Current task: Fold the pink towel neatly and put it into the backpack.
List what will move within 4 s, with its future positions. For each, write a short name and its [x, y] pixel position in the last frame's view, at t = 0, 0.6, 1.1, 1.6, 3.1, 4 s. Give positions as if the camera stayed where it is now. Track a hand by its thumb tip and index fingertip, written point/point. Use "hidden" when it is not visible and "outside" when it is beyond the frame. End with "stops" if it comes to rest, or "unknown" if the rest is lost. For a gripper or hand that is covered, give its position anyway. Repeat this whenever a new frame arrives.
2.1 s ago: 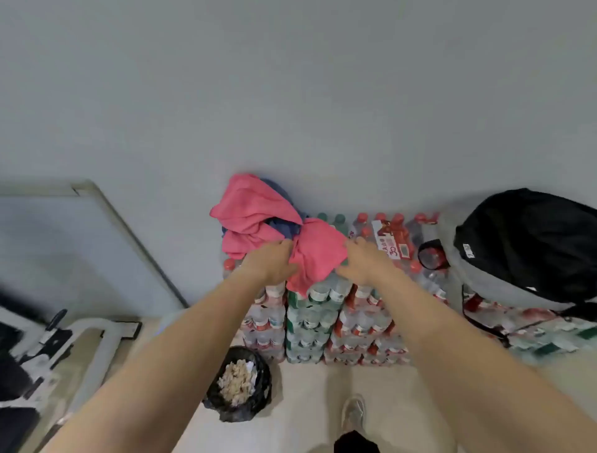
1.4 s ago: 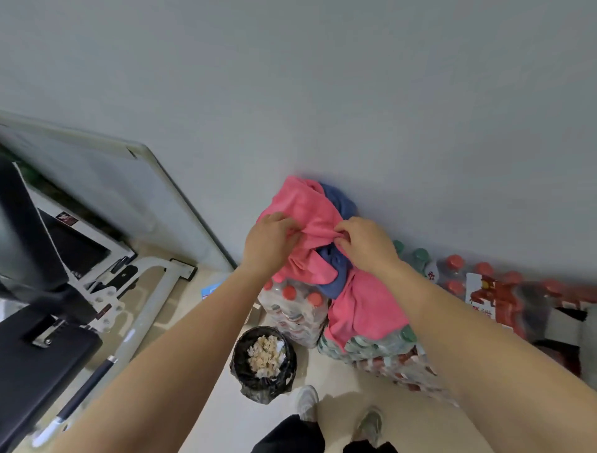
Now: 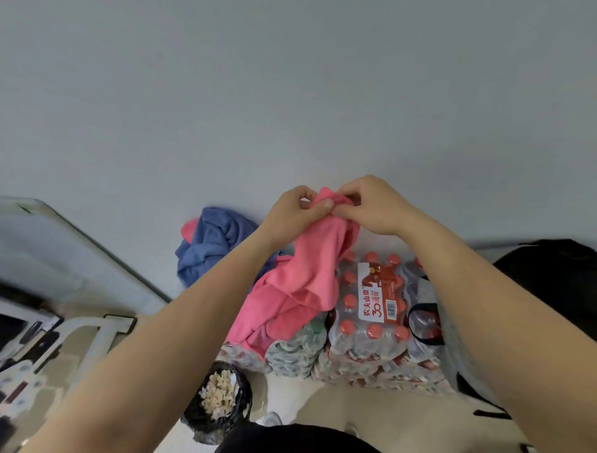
pink towel: [310, 264] [346, 270] [339, 269] [338, 259] [333, 302] [341, 303]
left hand: [336, 205]/[321, 209] [268, 262]/[265, 266] [255, 228]/[249, 234] [238, 175]/[229, 179] [295, 274]/[302, 274] [331, 289]/[331, 287]
right hand: [331, 209]/[337, 213] [445, 198]/[444, 221] [461, 220]/[452, 236] [477, 209]/[469, 216] [338, 272]/[328, 259] [350, 294]/[353, 284]

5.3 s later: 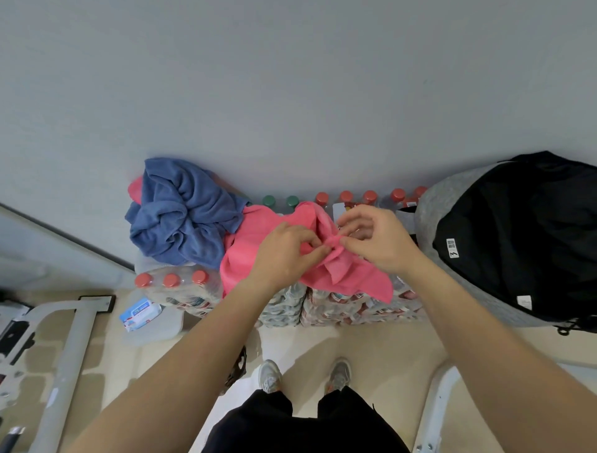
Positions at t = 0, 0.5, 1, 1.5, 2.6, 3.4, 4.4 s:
pink towel: [326, 257] [364, 236] [336, 237] [315, 172] [321, 257] [317, 238] [312, 238]
left hand: [331, 246]/[318, 255] [302, 264]/[302, 266] [260, 217]/[263, 201] [223, 134]/[212, 137] [266, 182]/[252, 188] [261, 293]/[267, 283] [261, 317]/[252, 315]
right hand: [341, 242]/[339, 225] [407, 150]/[392, 143] [404, 171]/[390, 169] [433, 116]/[418, 115] [386, 190]/[378, 199] [277, 259]/[264, 245] [278, 262]/[267, 232]

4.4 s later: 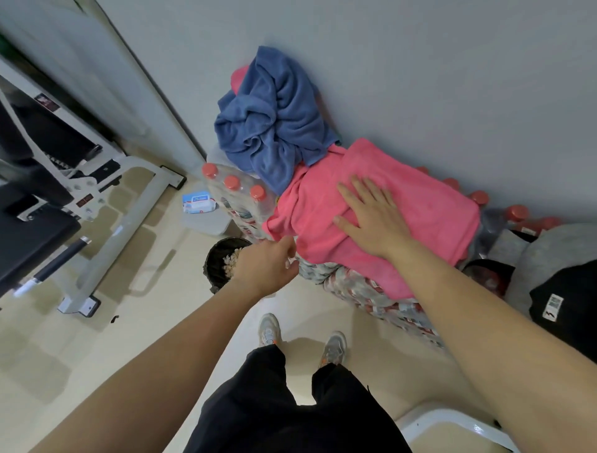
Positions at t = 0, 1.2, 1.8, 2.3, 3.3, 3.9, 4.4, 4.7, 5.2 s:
pink towel: [387, 210] [394, 214] [391, 211] [394, 212] [395, 211] [392, 217] [386, 234] [384, 239] [394, 225]
left hand: [295, 259]/[288, 254] [354, 140]/[353, 133] [414, 260]/[421, 248] [408, 249]/[418, 231] [320, 201]/[321, 194] [310, 240]/[306, 238] [296, 254]/[299, 253] [303, 245]/[300, 240] [338, 197]/[338, 188]
right hand: [337, 216]/[342, 181] [486, 203]/[497, 179] [432, 289]/[448, 288] [439, 297]/[456, 299] [386, 245]/[400, 222] [433, 307]/[449, 290] [437, 326]/[441, 311] [449, 306]/[437, 304] [460, 258]/[450, 255]

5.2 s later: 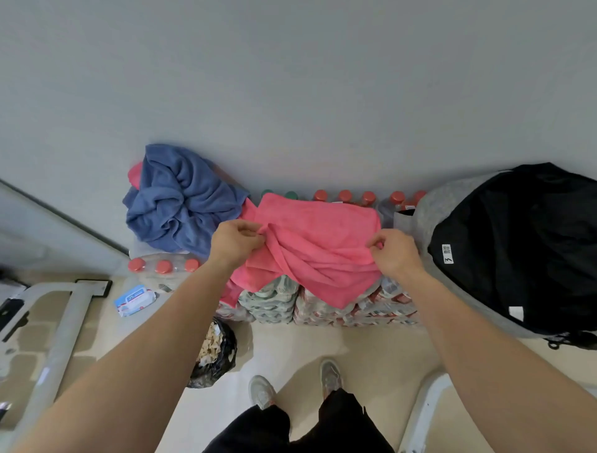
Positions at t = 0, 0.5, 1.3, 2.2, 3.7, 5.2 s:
pink towel: [317, 243] [317, 242] [315, 240] [317, 233] [320, 223] [310, 210]
left hand: [264, 240]/[261, 232] [306, 286]/[309, 282] [338, 275]/[339, 274] [354, 267]/[341, 261] [275, 193]/[269, 188] [266, 185]/[264, 185]
right hand: [375, 247]/[367, 248] [370, 281]/[365, 258] [364, 274]/[361, 271] [371, 266]/[359, 258] [372, 206]/[368, 198] [304, 231]/[311, 203]

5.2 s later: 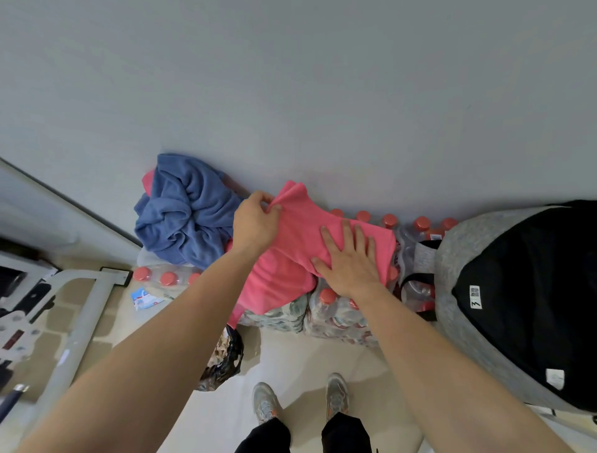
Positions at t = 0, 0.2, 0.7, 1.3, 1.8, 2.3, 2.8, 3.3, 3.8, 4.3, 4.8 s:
pink towel: [322, 234] [333, 235] [354, 242] [355, 247] [356, 265] [353, 256] [354, 256] [355, 243] [356, 245] [352, 256] [359, 258]
left hand: [277, 205]/[275, 205] [301, 200]/[298, 200] [378, 242]/[377, 235] [349, 248]/[337, 216] [350, 252]/[347, 235] [338, 234]/[334, 224] [342, 243]/[331, 213] [329, 231]/[327, 222] [338, 239]/[338, 227] [341, 268]/[341, 258] [350, 243]/[332, 246]
right hand: [314, 255]/[325, 224] [322, 256]/[336, 225] [380, 275]/[393, 247] [361, 256]/[381, 229] [362, 252]/[374, 211] [369, 238]/[375, 205] [355, 251]/[366, 212] [373, 238]/[381, 215] [382, 237]/[374, 222] [366, 245]/[366, 245] [369, 239]/[367, 240]

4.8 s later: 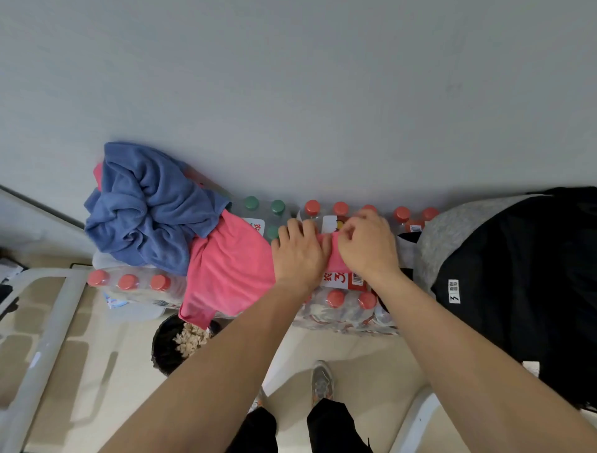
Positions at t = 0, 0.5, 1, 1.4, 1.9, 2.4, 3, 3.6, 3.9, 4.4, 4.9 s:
pink towel: [334, 252] [328, 253] [345, 255] [481, 274] [526, 260] [501, 259] [489, 247] [499, 228] [494, 226] [489, 226] [499, 221]
left hand: [325, 237]/[306, 241] [328, 240]/[309, 237] [342, 253]/[327, 226] [482, 266]/[451, 237] [518, 260]/[501, 238] [469, 257]/[465, 220] [473, 216]/[463, 195] [463, 200]/[481, 208] [459, 201]/[471, 199] [466, 213]/[463, 214] [473, 207]/[475, 180]
right hand: [345, 232]/[343, 233] [339, 233]/[344, 229] [360, 268]/[366, 239] [502, 277]/[528, 261] [553, 257]/[573, 224] [531, 248]/[537, 225] [523, 240]/[533, 225] [483, 244]/[498, 225] [472, 239]/[495, 218] [491, 254]/[495, 219] [500, 246]/[508, 209]

